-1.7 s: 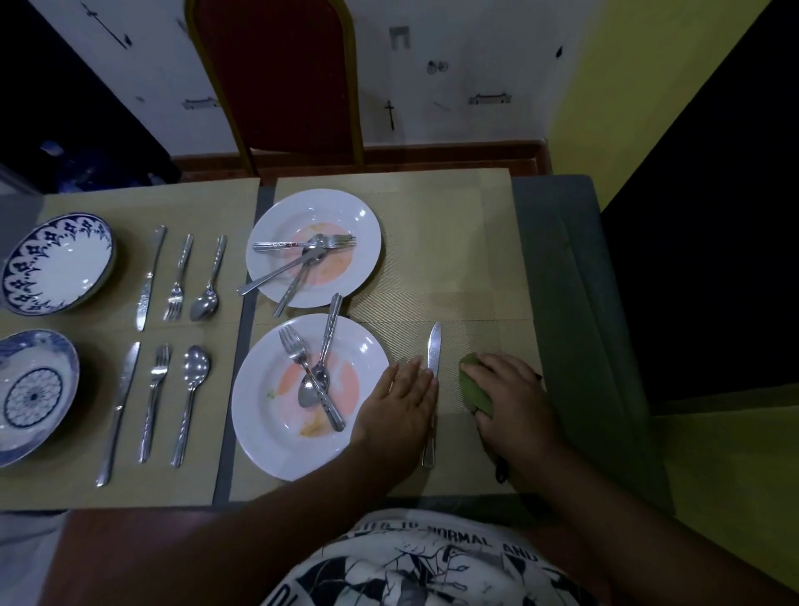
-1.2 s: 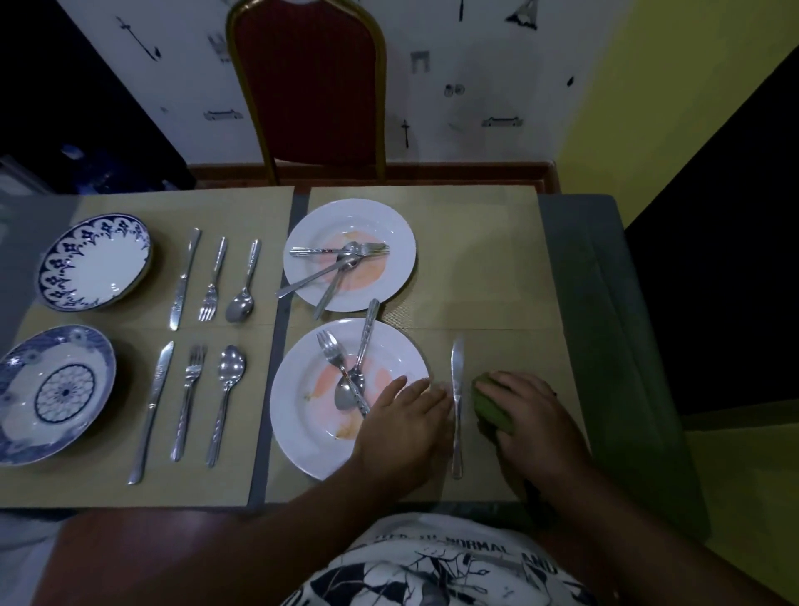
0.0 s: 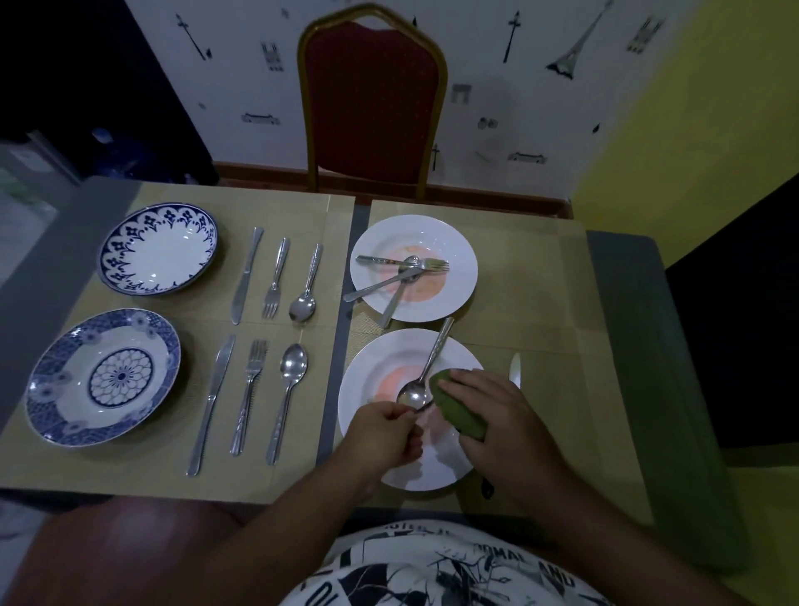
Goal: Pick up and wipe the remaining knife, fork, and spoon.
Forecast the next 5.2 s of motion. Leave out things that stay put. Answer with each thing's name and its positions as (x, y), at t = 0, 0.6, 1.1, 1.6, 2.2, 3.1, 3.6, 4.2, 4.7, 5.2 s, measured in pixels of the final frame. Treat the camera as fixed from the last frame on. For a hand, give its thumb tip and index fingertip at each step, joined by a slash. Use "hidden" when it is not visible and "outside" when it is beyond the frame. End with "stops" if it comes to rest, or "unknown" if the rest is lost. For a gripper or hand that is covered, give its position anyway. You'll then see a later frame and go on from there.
green and black cleaning cloth: (459, 407) (460, 382) (456, 384) (431, 415) (429, 417) (606, 419) (596, 427) (598, 427) (503, 402) (476, 400)
large silver fork: (418, 411) (414, 411) (411, 440) (399, 425) (397, 441) (553, 414) (552, 421) (555, 413) stops
large silver spoon: (428, 365) (428, 365) (428, 365) (428, 365) (428, 365) (428, 365) (428, 365) (428, 365) (441, 344) (402, 372)
left hand: (411, 415)/(422, 419) (389, 438)/(408, 421) (401, 458)/(416, 450) (393, 438)/(411, 435) (393, 447)/(414, 438) (553, 431)/(560, 426) (556, 444)/(549, 413) (560, 447)/(554, 393) (442, 351)/(431, 353) (393, 368)/(398, 363)
right hand: (469, 428)/(441, 378) (471, 403)/(446, 355) (464, 401)/(439, 362) (451, 433)/(412, 393) (447, 436)/(414, 392) (607, 440)/(597, 387) (595, 448)/(585, 398) (602, 452)/(588, 399) (509, 422)/(490, 372) (484, 422)/(461, 367)

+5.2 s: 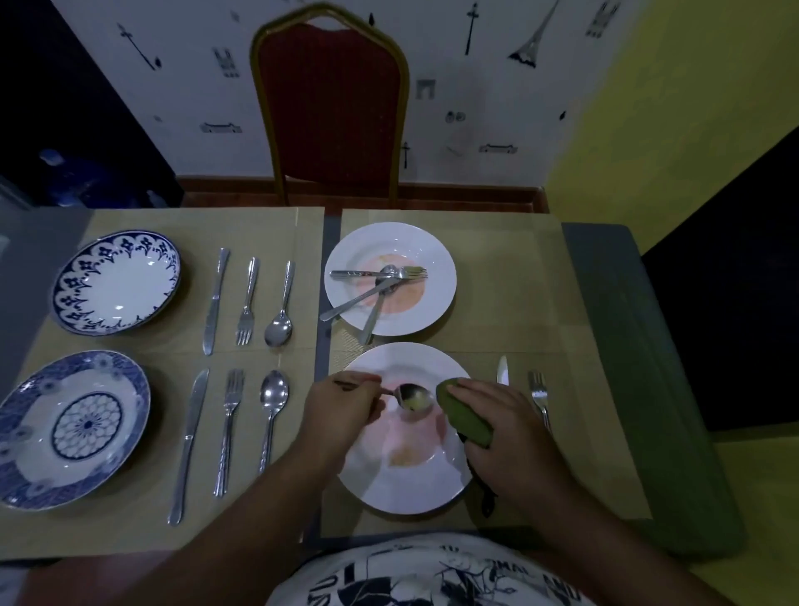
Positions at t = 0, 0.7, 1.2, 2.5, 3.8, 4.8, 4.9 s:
green and black cleaning cloth: (464, 415) (417, 408) (420, 405) (404, 419) (521, 404) (614, 421) (615, 420)
large silver spoon: (387, 392) (375, 423) (383, 436) (379, 455) (449, 427) (588, 423) (581, 425)
left hand: (376, 389)/(382, 383) (358, 439)/(374, 428) (376, 461)/(386, 445) (372, 475)/(394, 463) (452, 448)/(458, 439) (585, 446)/(583, 416) (580, 465)/(570, 409)
right hand: (474, 437)/(446, 383) (436, 428)/(405, 398) (434, 431)/(404, 386) (422, 433)/(385, 404) (526, 424)/(508, 375) (611, 444)/(605, 394) (612, 444)/(606, 394)

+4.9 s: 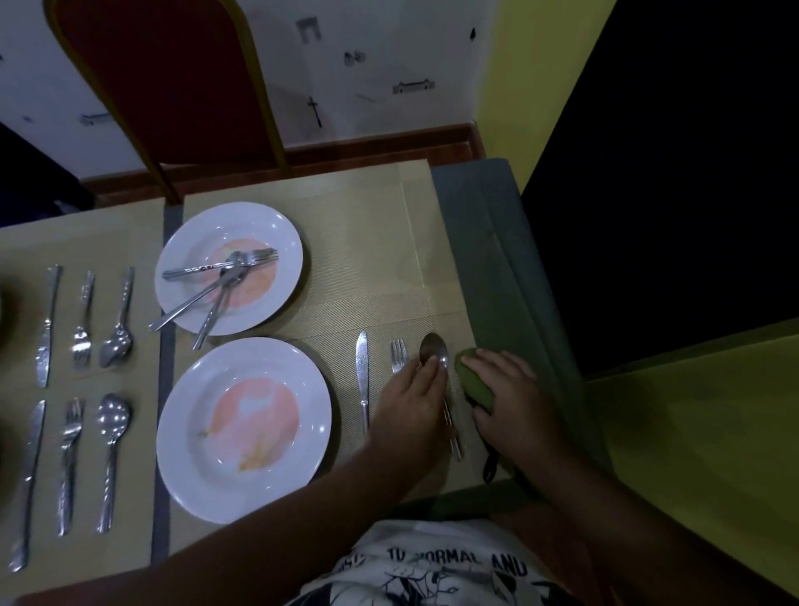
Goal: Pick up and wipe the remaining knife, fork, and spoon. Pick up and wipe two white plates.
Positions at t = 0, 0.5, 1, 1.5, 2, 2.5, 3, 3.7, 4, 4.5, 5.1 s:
green and black cleaning cloth: (476, 382) (485, 378) (329, 414) (255, 425) (223, 466) (233, 387) (213, 426) (272, 455) (257, 467) (194, 456) (211, 425)
large silver spoon: (443, 394) (443, 374) stops
large white plate: (243, 429) (243, 429) (243, 429) (243, 429) (251, 428) (250, 425) (248, 432) (254, 429) (256, 428) (260, 425) (259, 432)
left hand: (443, 435)/(434, 378) (448, 440)/(434, 374) (292, 448)/(270, 392) (158, 464)/(170, 429) (160, 460)/(170, 431) (162, 466)/(174, 420) (160, 461)/(167, 427) (161, 469)/(170, 439) (163, 469)/(168, 441) (165, 470)/(175, 441) (158, 471)/(171, 450)
right hand: (475, 408)/(466, 356) (489, 401)/(478, 345) (339, 436)/(308, 384) (258, 438)/(244, 408) (236, 487)/(209, 479) (233, 394)/(230, 364) (231, 441)/(196, 426) (290, 456)/(253, 462) (270, 476)/(245, 463) (204, 472)/(174, 438) (225, 440)/(196, 414)

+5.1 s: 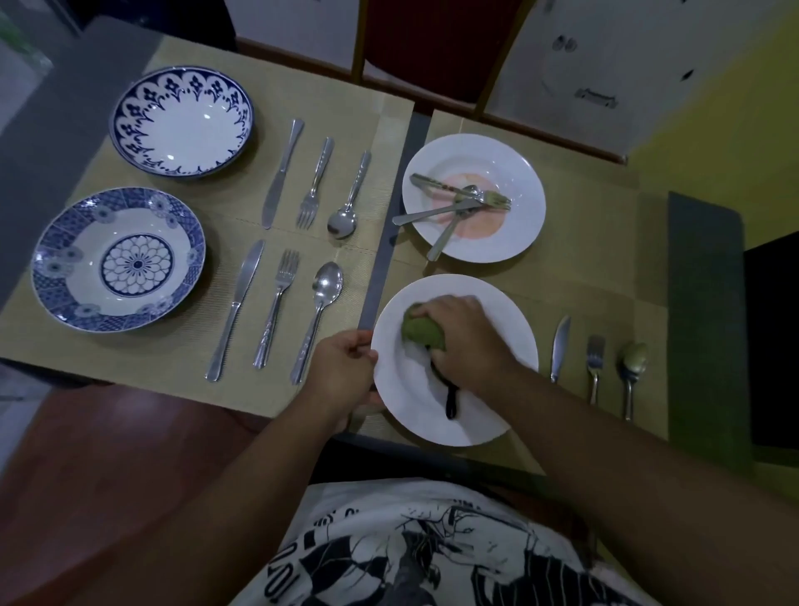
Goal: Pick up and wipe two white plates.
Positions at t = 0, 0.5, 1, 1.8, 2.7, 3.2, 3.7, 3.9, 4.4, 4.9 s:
green and black cleaning cloth: (424, 334) (420, 377) (523, 354) (513, 272) (491, 249) (549, 243) (552, 240) (568, 274) (569, 298) (559, 324)
silver table knife: (436, 211) (436, 211) (436, 211) (447, 209) (477, 240) (468, 255) (474, 298) (468, 316) (501, 277) (479, 309)
left hand: (372, 353)/(387, 340) (369, 353)/(390, 339) (403, 352)/(400, 324) (439, 211)/(435, 215) (456, 255)/(470, 257) (456, 274)/(467, 257) (463, 313)/(481, 310) (478, 315)/(481, 322) (511, 263)/(511, 271) (485, 289)/(489, 274)
right hand: (433, 353)/(414, 318) (422, 398)/(407, 366) (528, 371)/(509, 330) (514, 283)/(500, 245) (502, 259)/(479, 220) (549, 261)/(539, 213) (562, 261)/(541, 223) (574, 290)/(556, 250) (565, 307)/(561, 265) (553, 335)/(545, 290)

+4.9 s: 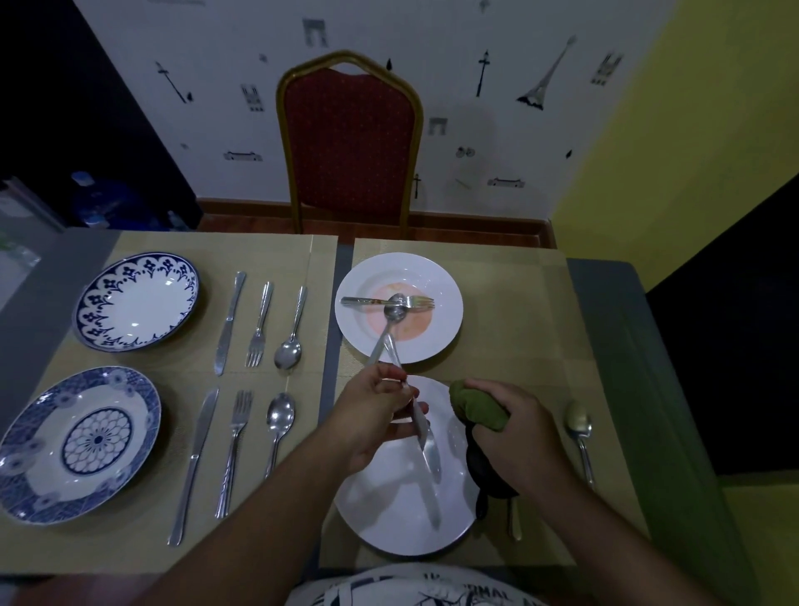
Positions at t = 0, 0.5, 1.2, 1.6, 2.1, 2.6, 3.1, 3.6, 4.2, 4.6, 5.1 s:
green and black cleaning cloth: (479, 411) (473, 420) (558, 340) (542, 332) (536, 335) (541, 339) (460, 378) (413, 327) (411, 321) (421, 326) (431, 305)
silver table knife: (415, 410) (412, 410) (508, 346) (508, 327) (501, 323) stops
small silver fork: (387, 302) (387, 302) (387, 302) (387, 302) (387, 302) (387, 302) (387, 302) (387, 302) (386, 311) (388, 342) (387, 355)
left hand: (408, 395)/(410, 379) (419, 395)/(430, 392) (510, 339)/(510, 330) (508, 320)/(513, 317) (506, 367)/(503, 333) (510, 364)/(503, 335) (401, 375)/(393, 343) (360, 313)/(360, 300) (366, 312)/(371, 319) (376, 351)/(387, 350) (373, 373)/(386, 368)
right hand: (479, 422)/(459, 383) (471, 430)/(454, 391) (560, 353)/(544, 321) (544, 348)/(533, 315) (535, 351)/(533, 319) (556, 362)/(538, 321) (471, 395)/(453, 351) (431, 347)/(409, 305) (422, 337)/(402, 298) (442, 339)/(412, 308) (440, 314)/(415, 298)

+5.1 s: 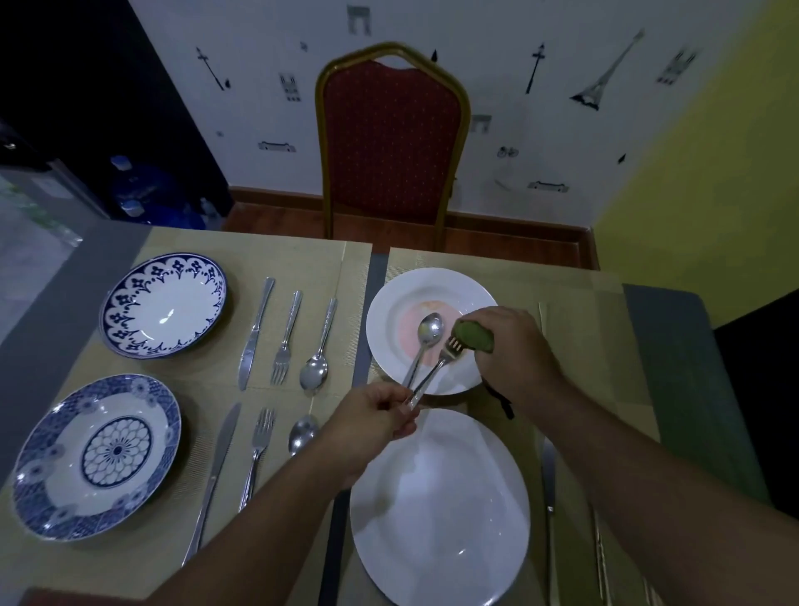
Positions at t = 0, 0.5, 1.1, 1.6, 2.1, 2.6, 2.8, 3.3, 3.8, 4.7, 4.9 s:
green and black cleaning cloth: (474, 336) (477, 365) (446, 396) (448, 389) (499, 402) (506, 436) (505, 445) (514, 453) (566, 449) (620, 387) (619, 388)
small silver fork: (422, 387) (418, 386) (422, 399) (416, 412) (429, 426) (419, 435) (429, 435) (466, 442) (517, 461) (589, 377) (581, 377)
left hand: (407, 411)/(421, 405) (416, 390)/(420, 414) (417, 409)/(436, 405) (413, 425)/(432, 412) (434, 436)/(434, 437) (449, 420)/(437, 417) (435, 415)/(434, 413) (467, 438)/(478, 426) (518, 439)/(524, 425) (595, 384)/(594, 363) (582, 416)/(583, 375)
right hand: (484, 348)/(456, 327) (488, 378)/(461, 348) (462, 408)/(428, 377) (461, 402)/(432, 370) (505, 417)/(482, 379) (510, 445)/(489, 407) (503, 454)/(486, 414) (516, 464)/(496, 425) (564, 457)/(552, 417) (624, 405)/(614, 363) (621, 406)/(614, 365)

